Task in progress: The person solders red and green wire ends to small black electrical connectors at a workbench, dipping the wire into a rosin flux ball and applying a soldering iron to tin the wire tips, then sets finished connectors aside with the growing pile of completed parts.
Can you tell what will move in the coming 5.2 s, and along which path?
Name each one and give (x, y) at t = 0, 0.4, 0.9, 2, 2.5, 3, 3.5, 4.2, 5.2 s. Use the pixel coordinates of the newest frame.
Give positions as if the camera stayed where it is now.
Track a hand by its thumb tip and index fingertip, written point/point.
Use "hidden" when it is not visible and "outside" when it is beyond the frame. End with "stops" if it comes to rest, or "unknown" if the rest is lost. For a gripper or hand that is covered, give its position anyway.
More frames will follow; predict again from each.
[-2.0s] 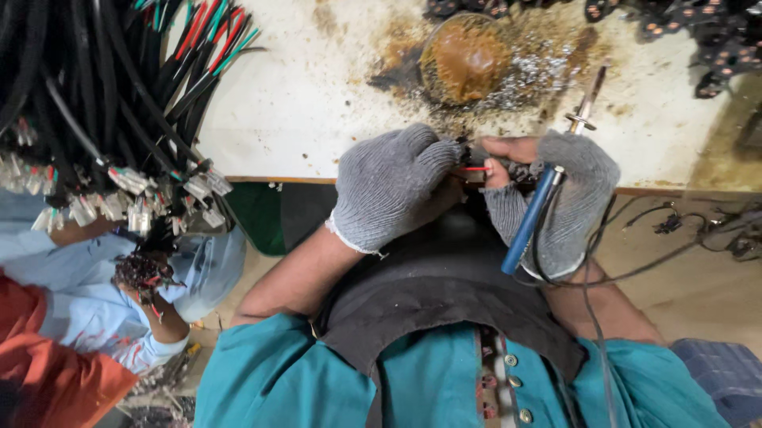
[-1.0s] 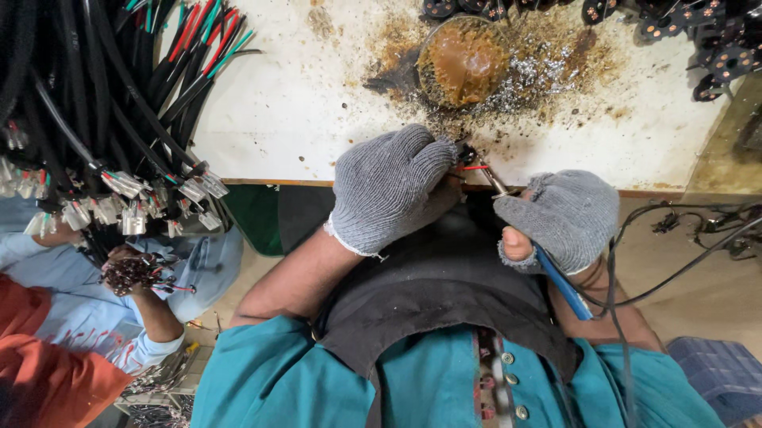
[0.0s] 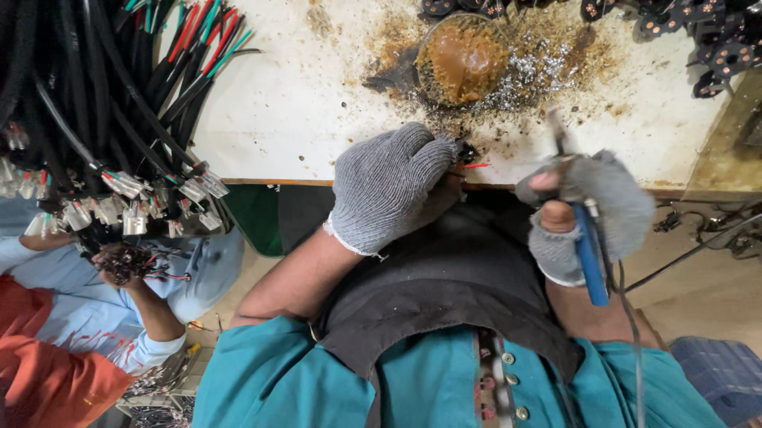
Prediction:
blue-handled soldering iron: (577, 204) (551, 202) (554, 192) (552, 190) (541, 199) (572, 175) (572, 177) (566, 176) (500, 183)
black cable with red and green wires: (462, 166) (435, 176) (460, 185) (458, 195) (455, 202) (366, 75) (373, 79) (370, 82) (437, 168)
small black connector: (466, 152) (448, 148) (470, 142) (443, 135) (435, 149) (373, 7) (379, 9) (379, 43) (449, 162)
left hand: (458, 183)/(451, 156) (427, 185)/(422, 175) (453, 194)/(446, 180) (452, 214)/(446, 198) (452, 214)/(442, 205) (405, 72)/(384, 71) (409, 81)/(388, 78) (400, 121)/(385, 124) (432, 203)/(427, 177)
right hand: (530, 195)/(543, 180) (484, 193)/(505, 196) (474, 197)/(493, 187) (475, 211)/(487, 193) (469, 216)/(493, 201) (499, 153)/(509, 155) (499, 155)/(511, 157) (494, 154)/(503, 149) (462, 175)/(463, 173)

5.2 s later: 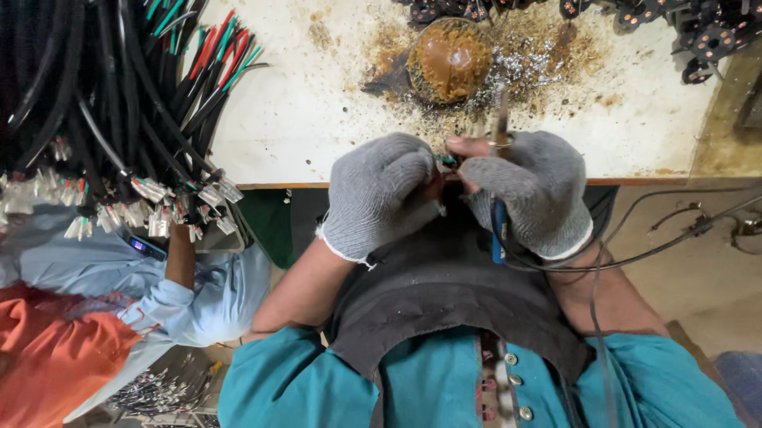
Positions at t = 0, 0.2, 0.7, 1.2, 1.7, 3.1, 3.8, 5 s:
blue-handled soldering iron: (500, 178) (508, 171) (507, 173) (515, 226) (509, 231) (518, 233) (512, 232) (524, 238)
left hand: (435, 201)/(428, 175) (437, 182)/(426, 161) (436, 183)/(428, 161) (440, 177)/(431, 167) (442, 177)/(437, 160) stops
right hand: (463, 173)/(463, 170) (459, 170)/(468, 159) (456, 170)/(466, 156) (472, 229)/(483, 200) (485, 232)/(480, 215) (484, 231)/(485, 215) (479, 235)/(483, 215) (491, 224)/(494, 210)

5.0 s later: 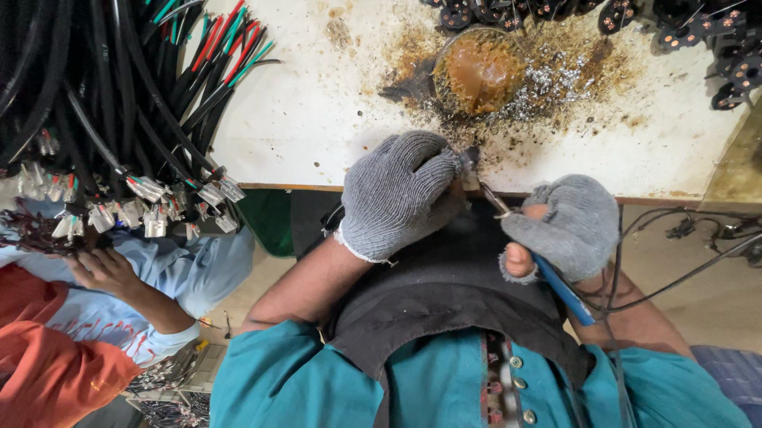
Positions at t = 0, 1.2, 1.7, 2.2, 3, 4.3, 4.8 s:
blue-handled soldering iron: (533, 252) (538, 181) (566, 178) (597, 175) (667, 87) (543, 166) (549, 170)
black cable with red and green wires: (457, 170) (458, 162) (423, 190) outside outside stops
small black connector: (469, 156) (468, 149) (462, 149) outside outside stops
small black connector: hidden hidden hidden hidden hidden (488, 136) (498, 148)
left hand: (456, 185)/(455, 165) (460, 182)/(452, 166) (377, 214)/(375, 190) (536, 23)/outside (426, 105)/(421, 66) (449, 108)/(445, 62) (454, 93)/(450, 42)
right hand: (501, 236)/(504, 221) (482, 168)/(485, 159) (500, 166)/(505, 156) (531, 151)/(581, 141) (606, 61)/(637, 45) (490, 147)/(521, 153) (502, 159)/(517, 156)

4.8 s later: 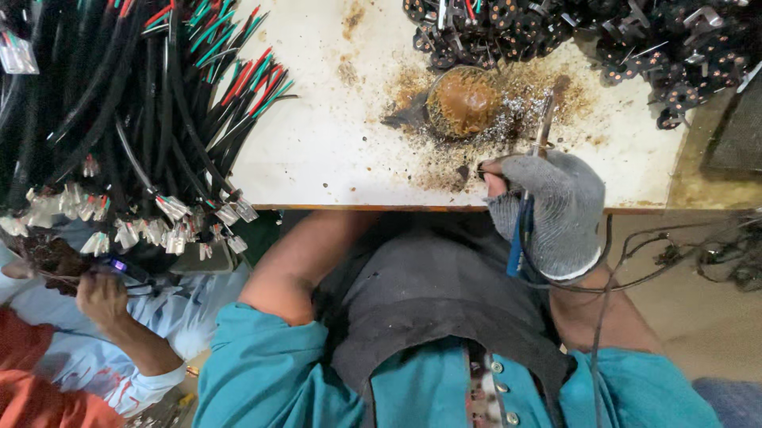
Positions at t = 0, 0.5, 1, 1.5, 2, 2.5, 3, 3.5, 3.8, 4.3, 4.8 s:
blue-handled soldering iron: (530, 185) (540, 176) (508, 191) (513, 219) (510, 207) (515, 204) (512, 209) (524, 245) (515, 253) (503, 256) (503, 254)
small black connector: (485, 169) (495, 161) (494, 159) (485, 167) (464, 180) (464, 180) (460, 182) (461, 182) (463, 178) stops
left hand: (443, 129)/(437, 88) (446, 132)/(439, 89) (452, 137)/(445, 92) (450, 144)/(440, 99) (447, 149)/(437, 104) (398, 136)/(380, 93) (310, 167)/(292, 138) (417, 235)/(404, 230) (456, 205)/(450, 186) (443, 203)/(461, 176) (445, 200)/(461, 167)
right hand: (488, 178)/(501, 174) (496, 168)/(504, 161) (481, 190)/(480, 185) (481, 194)/(488, 196) (464, 194)/(484, 187) (457, 205)/(495, 198) (453, 206)/(478, 199) (489, 252)/(504, 227) (489, 244)/(506, 247) (479, 248)/(528, 252) (476, 245)/(522, 248)

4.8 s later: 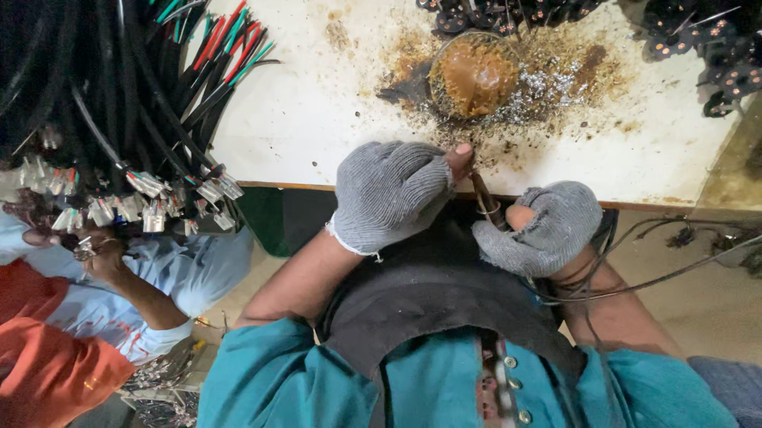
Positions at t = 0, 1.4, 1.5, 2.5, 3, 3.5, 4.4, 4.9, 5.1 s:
blue-handled soldering iron: (506, 241) (558, 232) (594, 219) (537, 180) (533, 179) (527, 179) (582, 223) (570, 209) (570, 201)
black cable with red and green wires: hidden hidden hidden hidden (140, 87) (54, 209) (466, 217) (449, 227) (449, 214)
left hand: (447, 183)/(466, 149) (442, 176)/(446, 157) (437, 189)/(443, 166) (143, 102)/(117, 102) (164, 108)/(124, 95) outside (467, 233)/(461, 208) (470, 245)/(444, 220) (460, 228)/(459, 212)
right hand: (479, 230)/(527, 236) (506, 229)/(528, 218) (538, 209)/(539, 204) (473, 159)/(508, 166) (471, 158)/(504, 167) (467, 156)/(490, 160) (498, 223)/(538, 195) (499, 230)/(501, 218) (493, 217)/(503, 206)

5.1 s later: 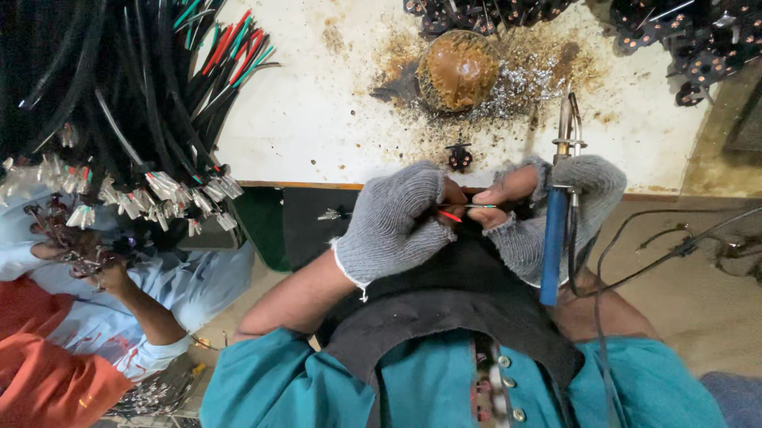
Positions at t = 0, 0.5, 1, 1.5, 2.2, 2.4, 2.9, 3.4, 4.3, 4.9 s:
blue-handled soldering iron: (558, 194) (548, 192) (552, 189) (557, 184) (545, 177) (538, 177) (520, 187) (509, 182) (524, 238) (514, 237)
black cable with red and green wires: (443, 209) (439, 200) (439, 200) (438, 198) (386, 111) (390, 114) (395, 116) (416, 182) (431, 182) (433, 183)
left hand: (453, 221)/(451, 205) (446, 223)/(445, 199) (461, 208)/(451, 196) (460, 204)/(454, 191) (423, 103)/(404, 99) (423, 103)/(405, 102) (430, 97)/(413, 97) (440, 192)/(427, 172) (446, 168)/(425, 170) (447, 177)/(434, 168)
right hand: (486, 213)/(495, 202) (474, 199)/(516, 178) (478, 197)/(534, 175) (482, 194)/(551, 172) (510, 140)/(504, 153) (482, 155)/(514, 166) (462, 180)/(483, 168) (461, 168)/(469, 160) (482, 240)/(490, 206) (477, 233)/(482, 215)

